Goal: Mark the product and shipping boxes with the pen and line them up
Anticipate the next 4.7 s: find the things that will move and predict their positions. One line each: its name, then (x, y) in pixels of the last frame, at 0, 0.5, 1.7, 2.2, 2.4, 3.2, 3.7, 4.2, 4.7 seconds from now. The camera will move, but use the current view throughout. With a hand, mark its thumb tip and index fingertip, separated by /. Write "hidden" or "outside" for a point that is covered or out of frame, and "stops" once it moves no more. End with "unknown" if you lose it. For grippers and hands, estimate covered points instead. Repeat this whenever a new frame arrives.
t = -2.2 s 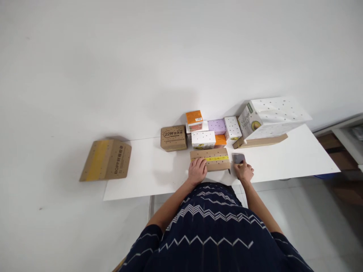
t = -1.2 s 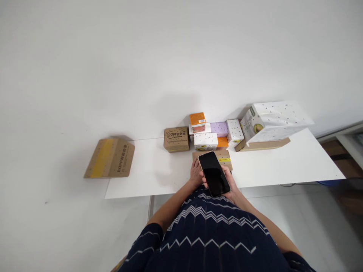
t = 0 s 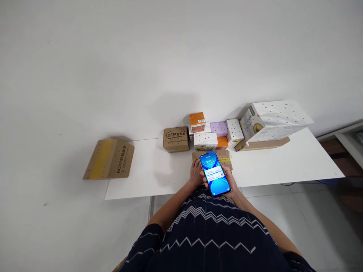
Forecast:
smartphone: (214, 173) (237, 165) (241, 164) (242, 166) (242, 166) (242, 165) (242, 165) (243, 166) (245, 168)
dotted cardboard box with narrow yellow tape: (213, 159) (210, 160) (160, 161) (169, 131) stops
BOPP cardboard box with wide yellow tape: (109, 159) (109, 159) (109, 159) (109, 159) (105, 160) (140, 173) (157, 179) (214, 170) (218, 169)
left hand: (207, 169)/(209, 163) (210, 172)/(208, 161) (158, 179)/(149, 160) (156, 143)/(150, 129) (124, 154)/(109, 149) (146, 187)/(131, 183) (157, 200)/(149, 186) (202, 190)/(206, 174) (212, 185)/(193, 170)
right hand: (219, 166)/(206, 166) (245, 161)/(231, 156) (239, 168)/(243, 163) (239, 168)/(243, 164) (239, 168)/(243, 164) (238, 168)/(243, 163) (239, 168)/(244, 163) (240, 163)/(237, 162) unknown

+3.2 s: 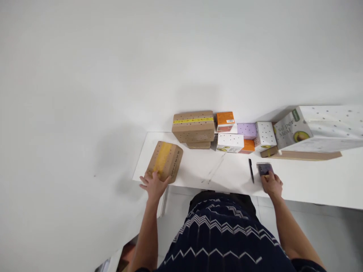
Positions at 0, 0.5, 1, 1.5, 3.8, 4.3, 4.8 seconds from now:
BOPP cardboard box with wide yellow tape: (164, 162) (179, 171) (239, 173) (243, 173) (236, 172) (243, 192) (238, 187)
left hand: (169, 176)/(156, 170) (177, 189)/(172, 176) (222, 191)/(228, 175) (233, 188)/(215, 169) unknown

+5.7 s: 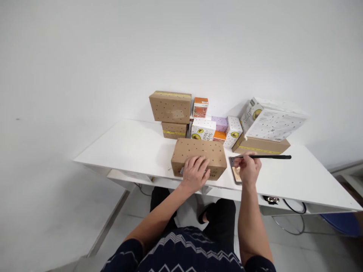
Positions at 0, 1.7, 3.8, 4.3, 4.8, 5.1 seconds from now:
smartphone: (237, 171) (237, 171) (208, 173) (209, 173) (217, 174) (256, 174)
black pen: (262, 156) hidden (221, 163) stops
BOPP cardboard box with wide yellow tape: (199, 158) (199, 158) (199, 158) (199, 158) (199, 158) (155, 149)

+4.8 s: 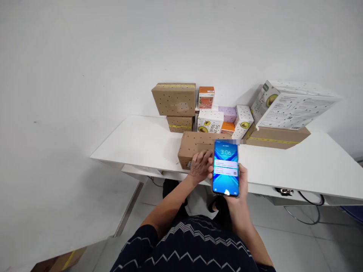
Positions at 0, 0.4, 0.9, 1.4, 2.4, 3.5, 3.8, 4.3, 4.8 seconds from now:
smartphone: (226, 168) (268, 166) (257, 159) (261, 165) stops
dotted cardboard box with narrow yellow tape: (175, 99) (175, 99) (175, 99) (174, 98) (188, 152) (203, 153) stops
BOPP cardboard box with wide yellow tape: (205, 150) (162, 144) (112, 129) stops
left hand: (211, 163)/(214, 155) (172, 152)/(170, 144) (121, 131)/(115, 121) (158, 83)/(156, 92) (168, 155)/(168, 151) (184, 164)/(182, 158) (180, 158)/(183, 151) (207, 159)/(202, 147) (205, 159)/(203, 148)
right hand: (238, 163)/(220, 157) (269, 165)/(271, 159) (252, 162)/(260, 157) (241, 166)/(244, 161) (210, 164)/(208, 159) (222, 169)/(223, 162) (223, 169)/(225, 162) (221, 171)/(224, 163) (231, 164)/(229, 159)

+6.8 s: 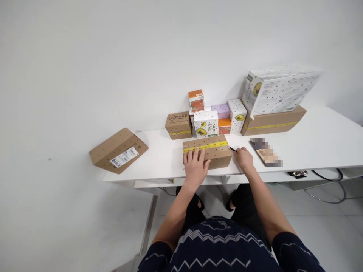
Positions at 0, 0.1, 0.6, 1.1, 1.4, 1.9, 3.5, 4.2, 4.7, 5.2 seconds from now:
smartphone: (265, 153) (265, 153) (265, 153) (265, 153) (265, 153) (265, 153) (258, 151) (244, 158) (223, 153) (223, 153)
black pen: (235, 150) (235, 144) (248, 134) (233, 133) (229, 133) (229, 133) (228, 151) stops
left hand: (208, 160)/(204, 150) (208, 160)/(204, 150) (221, 153)/(217, 145) stops
right hand: (236, 152)/(236, 154) (238, 149)/(238, 149) (236, 133)/(233, 133) (224, 134)/(223, 135) (222, 135)/(221, 137) (222, 135)/(221, 137) (255, 154)/(262, 149) (255, 151)/(233, 149) (231, 145)/(214, 147) (230, 145)/(215, 144)

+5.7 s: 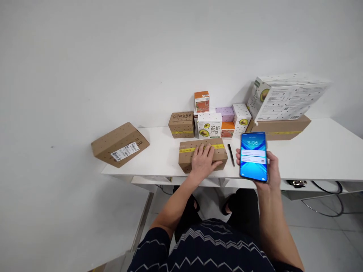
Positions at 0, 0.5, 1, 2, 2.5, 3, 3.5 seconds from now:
smartphone: (254, 156) (261, 156) (258, 152) (264, 155) stops
dotted cardboard box with narrow yellow tape: (202, 155) (142, 151) (129, 142) (135, 142) stops
small printed cardboard box: (181, 125) (181, 125) (181, 125) (190, 152) (209, 160) (209, 157) (209, 154)
left hand: (219, 161)/(214, 147) (154, 148)/(147, 138) (150, 132)/(145, 125) unknown
right hand: (264, 150)/(246, 146) (255, 157)/(263, 151) (250, 151)/(254, 148) (211, 149)/(209, 145) (229, 161)/(221, 156) (234, 159)/(225, 152) unknown

